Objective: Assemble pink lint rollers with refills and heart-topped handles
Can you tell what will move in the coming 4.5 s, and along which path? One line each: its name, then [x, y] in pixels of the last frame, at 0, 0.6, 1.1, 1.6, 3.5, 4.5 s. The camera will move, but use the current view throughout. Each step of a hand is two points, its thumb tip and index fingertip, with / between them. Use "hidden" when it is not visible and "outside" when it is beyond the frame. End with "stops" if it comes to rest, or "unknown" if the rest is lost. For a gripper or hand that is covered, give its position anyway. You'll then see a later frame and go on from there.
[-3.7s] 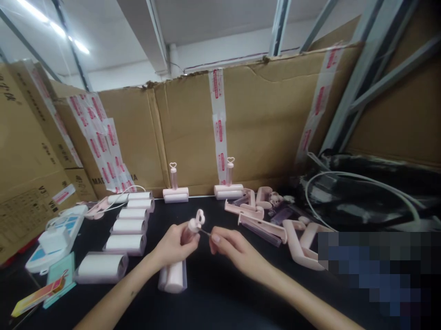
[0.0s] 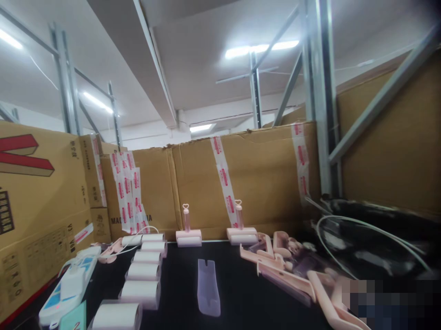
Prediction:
white lint roll: hidden hidden [188, 309] [187, 262] [226, 239] [190, 252]
pink roller frame: hidden hidden [205, 311] [196, 262] hidden hidden
thin pry tool: hidden hidden hidden [219, 230] [281, 233] [212, 253]

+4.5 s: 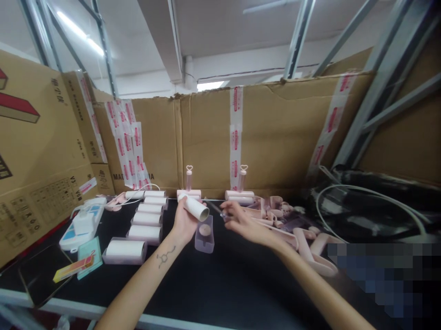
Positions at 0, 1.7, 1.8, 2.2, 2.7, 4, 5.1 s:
white lint roll: [194, 207] [195, 207] [196, 210] [205, 228] [202, 231] [186, 198] [186, 198]
white lint roll: [193, 196] [193, 196] [193, 196] [193, 196] [193, 196] [205, 252] hidden
translucent purple roller cover: [205, 240] [205, 240] [205, 240] [205, 240] [207, 239] [185, 203] [185, 203]
translucent purple roller cover: [190, 201] [190, 201] [190, 201] [190, 201] [190, 201] [200, 260] hidden
pink roller frame: [189, 192] [189, 192] [189, 192] [189, 192] [189, 192] [214, 250] hidden
pink heart-topped handle cap: [189, 171] [189, 171] [189, 171] [189, 171] [189, 171] [211, 211] hidden
translucent purple handle tube: [189, 182] [189, 182] [189, 182] [189, 182] [189, 182] [209, 223] hidden
thin pry tool: [217, 209] hidden hidden [252, 235] hidden [241, 223] hidden
left hand: [189, 195]/[196, 197] [191, 193]/[194, 198] [193, 195]/[192, 199] [211, 219]/[199, 214] [199, 245]/[209, 218] [225, 219]/[220, 214] unknown
right hand: [222, 220]/[220, 207] [222, 217]/[219, 218] [219, 213]/[214, 212] [235, 214]/[235, 218] [192, 185]/[196, 176] [241, 226]/[238, 222] unknown

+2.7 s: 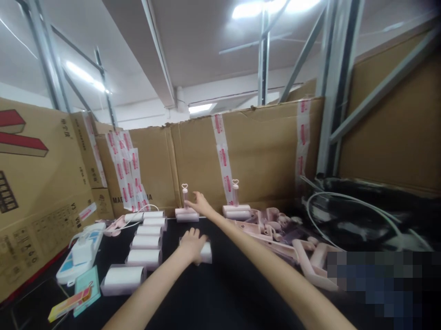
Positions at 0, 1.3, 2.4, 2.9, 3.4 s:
white lint roll: [201, 249] [183, 217] stops
white lint roll: [187, 216] [201, 271] hidden hidden [207, 279]
translucent purple roller cover: [204, 258] [183, 222] stops
translucent purple roller cover: [187, 220] [197, 279] hidden hidden [201, 284]
pink roller frame: [186, 211] [210, 267] hidden hidden [215, 273]
pink heart-topped handle cap: [185, 189] [204, 227] hidden hidden hidden
translucent purple handle tube: [185, 201] [203, 240] hidden [208, 241] [208, 244]
thin pry tool: hidden [237, 238] hidden hidden [269, 209]
left hand: [199, 266]/[207, 235] [217, 234]/[213, 230] unknown
right hand: [188, 202]/[191, 194] [238, 241]/[235, 238] unknown

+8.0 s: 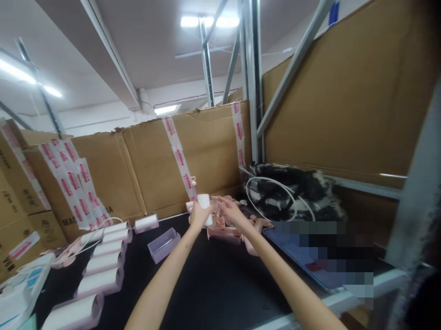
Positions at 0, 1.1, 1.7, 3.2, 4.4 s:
white lint roll: [205, 207] [159, 232] [153, 221] [155, 240] [138, 231]
white lint roll: [192, 208] [192, 208] [192, 208] [192, 208] [164, 229]
translucent purple roller cover: [164, 245] [164, 245] [164, 245] [158, 246] [138, 236]
translucent purple roller cover: [194, 212] [194, 212] [194, 212] [194, 212] [163, 239]
pink roller frame: hidden [229, 292] [229, 292] [241, 243] hidden
pink roller frame: [193, 204] [193, 204] [193, 204] [193, 204] [170, 224]
pink heart-topped handle cap: [194, 181] [194, 181] [194, 181] [194, 181] [182, 201]
translucent purple handle tube: [196, 192] [196, 192] [196, 192] [196, 192] [178, 214]
thin pry tool: [216, 199] [173, 217] hidden hidden hidden
left hand: [212, 203]/[204, 199] [165, 238]/[164, 226] [162, 222]/[156, 216] [158, 246]/[160, 229] [172, 234]/[164, 212]
right hand: [218, 196]/[215, 194] [170, 228]/[168, 225] [165, 193]/[162, 194] [238, 230]/[226, 223] [168, 213]/[168, 208]

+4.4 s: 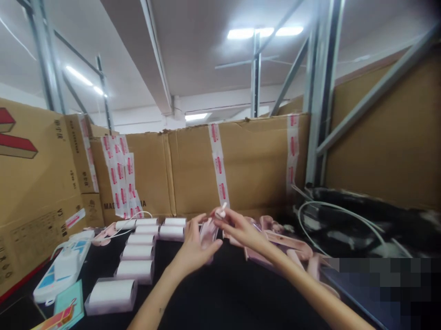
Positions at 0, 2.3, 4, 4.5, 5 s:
white lint roll: [208, 237] [219, 269] [197, 269] [203, 249] [229, 237]
translucent purple roller cover: [208, 247] [220, 276] [207, 251] stops
pink roller frame: [213, 233] [217, 259] [207, 273] [209, 248] [232, 235]
translucent purple handle tube: [215, 225] [216, 241] [258, 224] hidden hidden
thin pry tool: hidden [226, 224] [261, 219] [218, 243] [239, 228]
left hand: [218, 244]/[208, 219] [213, 280]/[200, 249] [208, 268]/[201, 257] [205, 253]/[197, 242] [227, 247]/[221, 232]
right hand: [216, 221]/[212, 216] [226, 243]/[220, 225] [260, 224]/[269, 226] [221, 241]/[220, 248] [242, 237]/[229, 221]

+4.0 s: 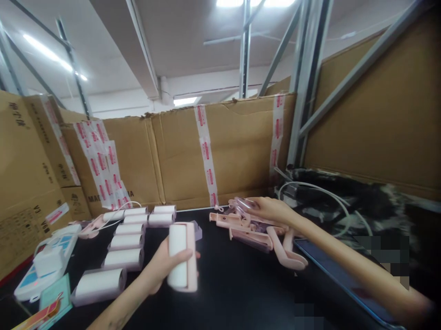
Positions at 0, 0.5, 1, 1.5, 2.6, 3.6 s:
white lint roll: [178, 257] [188, 235] [210, 221] [224, 206] [186, 217] [183, 211]
pink roller frame: [192, 257] [196, 232] [217, 219] [244, 220] [276, 275] [276, 275]
thin pry tool: [245, 201] [203, 227] [224, 211] [242, 197] hidden hidden
left hand: [192, 252]/[187, 242] [191, 237]/[185, 228] [212, 229]/[207, 216] [238, 207]/[224, 197] [195, 211]/[187, 205] [178, 208]/[189, 207]
right hand: [244, 206]/[252, 207] [206, 225]/[205, 232] [227, 220]/[215, 205] [245, 198]/[237, 194] unknown

